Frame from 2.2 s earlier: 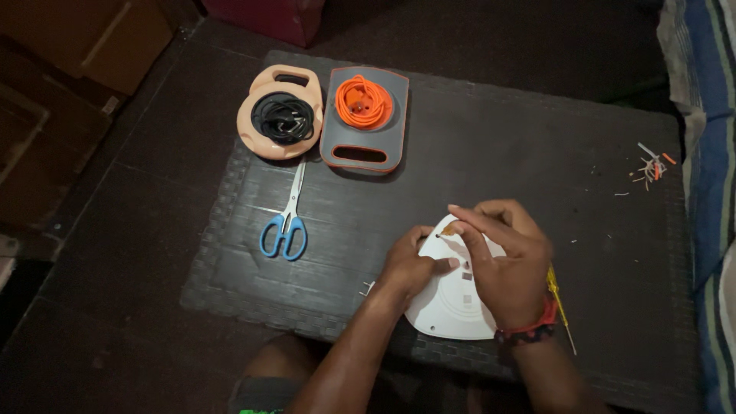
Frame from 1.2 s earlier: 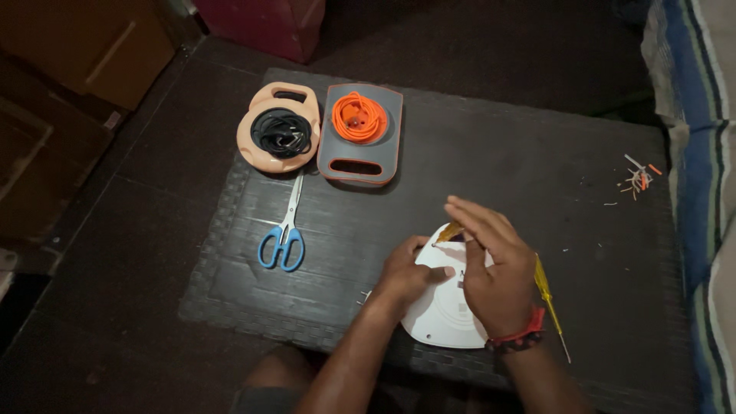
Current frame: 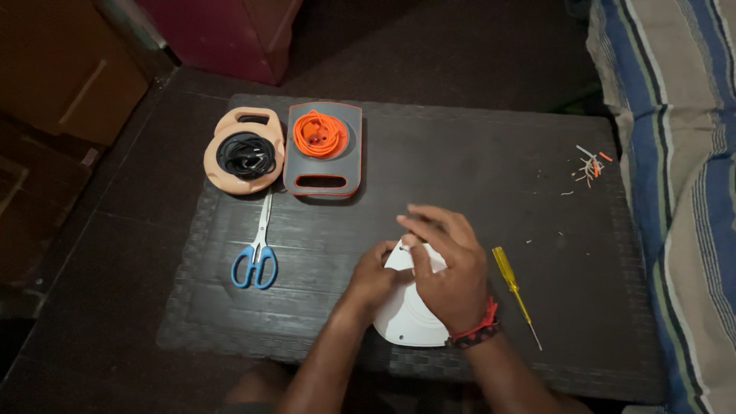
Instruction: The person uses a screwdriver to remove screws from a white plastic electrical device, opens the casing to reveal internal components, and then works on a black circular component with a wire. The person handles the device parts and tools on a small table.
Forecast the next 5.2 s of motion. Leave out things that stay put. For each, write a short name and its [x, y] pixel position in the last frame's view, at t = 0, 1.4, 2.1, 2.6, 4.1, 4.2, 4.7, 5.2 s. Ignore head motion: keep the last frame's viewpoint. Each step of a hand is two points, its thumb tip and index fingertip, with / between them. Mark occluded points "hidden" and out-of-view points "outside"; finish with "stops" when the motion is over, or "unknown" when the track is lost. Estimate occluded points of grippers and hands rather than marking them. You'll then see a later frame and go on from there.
amber-handled tester screwdriver: [409, 238] [411, 238] [409, 239] [412, 238] [428, 230] [427, 230] [406, 246] [410, 241]
right hand: [412, 238]/[404, 219] [424, 232]/[411, 212] [415, 237]/[404, 217] [425, 235]/[408, 214] [445, 220]/[443, 200] [442, 220]/[438, 202] [421, 245]/[404, 227] [406, 239]/[406, 222]

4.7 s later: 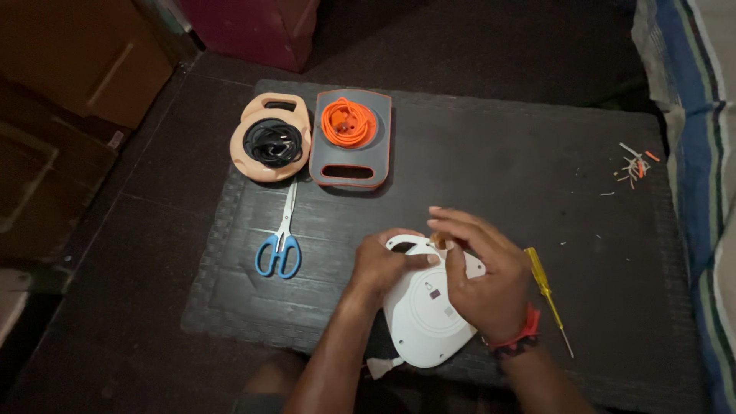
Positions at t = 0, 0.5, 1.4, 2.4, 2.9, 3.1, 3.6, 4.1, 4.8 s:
right hand: [454, 240]/[437, 221] [437, 234]/[438, 216] [444, 233]/[431, 209] [436, 233]/[426, 209] [449, 228]/[432, 206] [426, 238]/[424, 218] [453, 226]/[440, 204] [456, 236]/[434, 205] [436, 234]/[435, 211]

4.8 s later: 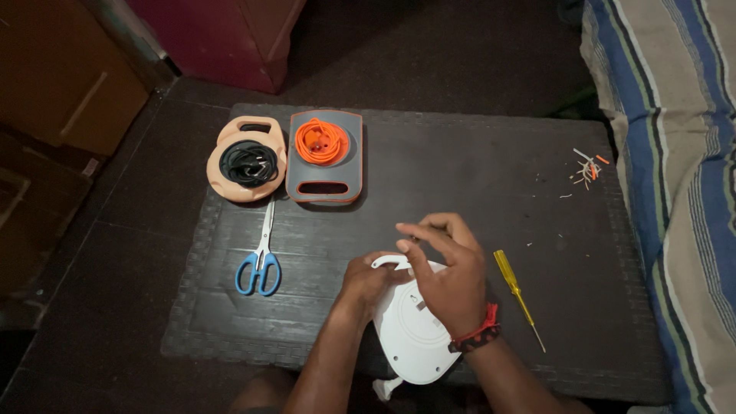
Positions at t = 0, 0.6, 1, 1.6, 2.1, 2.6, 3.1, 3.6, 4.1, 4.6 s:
white cord reel body with blue socket: [414, 319] [415, 318] [415, 317] [422, 318] [423, 319] [422, 320] [423, 320] [404, 304] stops
amber-handled tester screwdriver: [413, 246] [413, 245] [413, 245] [419, 246] [420, 250] [420, 253] [422, 252] [466, 245] [468, 237] [476, 233]
left hand: [412, 272]/[405, 260] [413, 273]/[407, 259] [414, 272]/[406, 258] [418, 278]/[411, 261] [421, 278]/[413, 259] [419, 279]/[412, 260] [420, 279]/[413, 260] [388, 262]/[373, 245] [438, 308]/[406, 242] [438, 314]/[413, 253]
right hand: [405, 243]/[402, 223] [422, 232]/[414, 213] [422, 233]/[412, 215] [432, 237]/[421, 219] [435, 246]/[422, 229] [412, 259]/[413, 238] [418, 250]/[417, 231] [482, 216]/[477, 201] [499, 218]/[487, 203] [508, 233]/[493, 204]

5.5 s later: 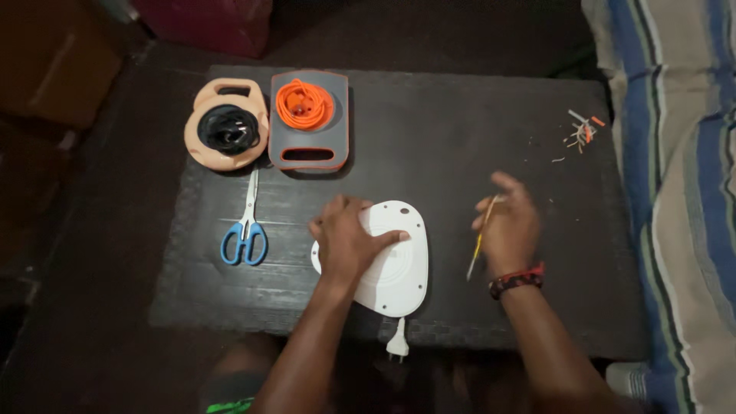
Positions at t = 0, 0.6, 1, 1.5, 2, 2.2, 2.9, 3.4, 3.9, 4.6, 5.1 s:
white cord reel body with blue socket: [379, 258] [387, 251] [437, 221] [408, 232] [418, 234] [433, 246] [422, 270] [442, 261] [420, 256] [399, 211] [292, 193]
white triangular cover with round hole: hidden hidden [474, 233] [413, 248] [421, 250] [429, 268] [421, 272] [435, 285] [463, 243] [556, 243] [470, 208]
amber-handled tester screwdriver: [488, 214] [459, 330] [484, 311] [514, 289] [543, 266] [546, 296] stops
left hand: [408, 239]/[369, 208] [398, 228]/[348, 205] [355, 241]/[377, 228] [377, 251]/[381, 254] [377, 254]/[384, 246] [398, 274]/[399, 253] [376, 247]/[388, 247] [377, 245]/[385, 253] [360, 243]/[375, 234] [347, 238]/[351, 226] [246, 235]/[253, 217]
right hand: [498, 204]/[494, 177] [407, 267]/[413, 278] [446, 277]/[480, 254] [493, 282]/[491, 247] [540, 264]/[557, 238] [453, 272]/[467, 245] [394, 292]/[395, 263] [387, 283]/[394, 273] [457, 246]/[465, 238] [636, 267]/[608, 248] [532, 239]/[517, 224]

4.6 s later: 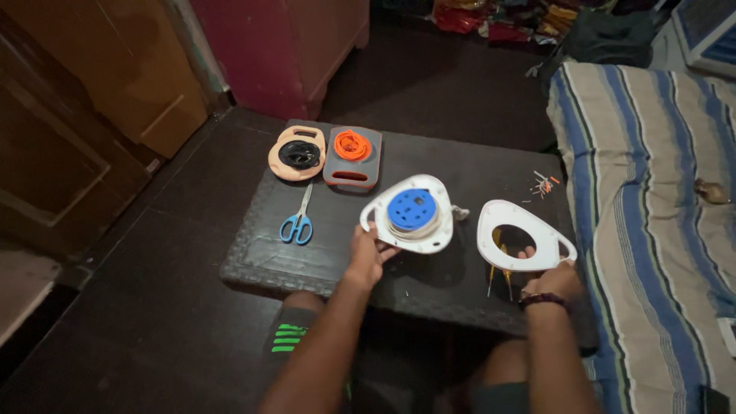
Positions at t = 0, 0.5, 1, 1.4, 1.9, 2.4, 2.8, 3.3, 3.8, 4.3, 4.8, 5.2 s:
white cord reel body with blue socket: [411, 214] [339, 193] [340, 210] stops
white triangular cover with round hole: [517, 239] [460, 215] [451, 194] stops
left hand: [374, 225]/[376, 219] [306, 213]/[311, 204] [328, 234]/[302, 232] [379, 235]/[346, 209] [409, 268]/[408, 234] [411, 264]/[395, 236] [424, 253]/[425, 228] [392, 251]/[396, 243] [392, 250]/[389, 239] [398, 257]/[400, 254] [399, 241]/[398, 244] [400, 251]/[405, 251]
right hand: [572, 259]/[555, 249] [503, 241]/[493, 233] [465, 230]/[463, 228] [432, 251]/[428, 243] [413, 231]/[413, 209] [426, 253]/[424, 237] [409, 305]/[441, 255] [413, 264]/[438, 233] [409, 272]/[399, 248] [429, 274]/[429, 266] [420, 256]/[417, 246] [416, 266]/[423, 251]

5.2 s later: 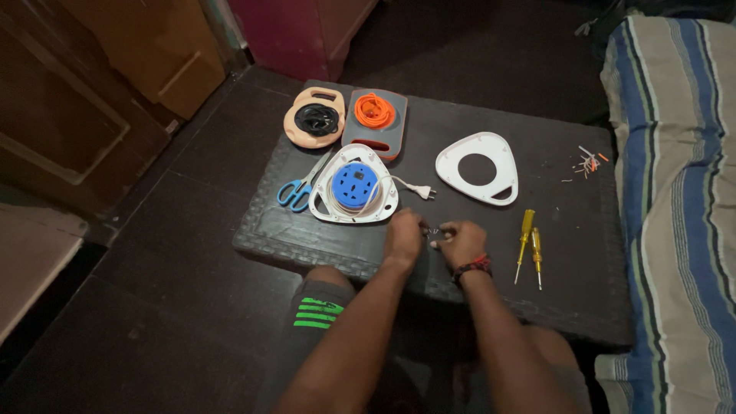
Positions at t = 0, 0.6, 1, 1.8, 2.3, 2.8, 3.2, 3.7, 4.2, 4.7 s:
left hand: [418, 227]/[423, 227] [416, 228]/[421, 228] [430, 228]/[413, 232] [428, 238]/[425, 224] [433, 231]/[434, 238] [434, 235]/[436, 232] [426, 213]/[423, 213] [452, 226]/[454, 223] [460, 215]/[460, 206] [394, 173]/[383, 149]
right hand: [434, 244]/[443, 229] [430, 236]/[440, 230] [429, 237]/[432, 234] [433, 228]/[435, 228] [468, 225]/[460, 228] [461, 233]/[450, 234] [444, 235]/[445, 236] [459, 222]/[454, 225] [538, 210]/[533, 206] [557, 200]/[562, 196]

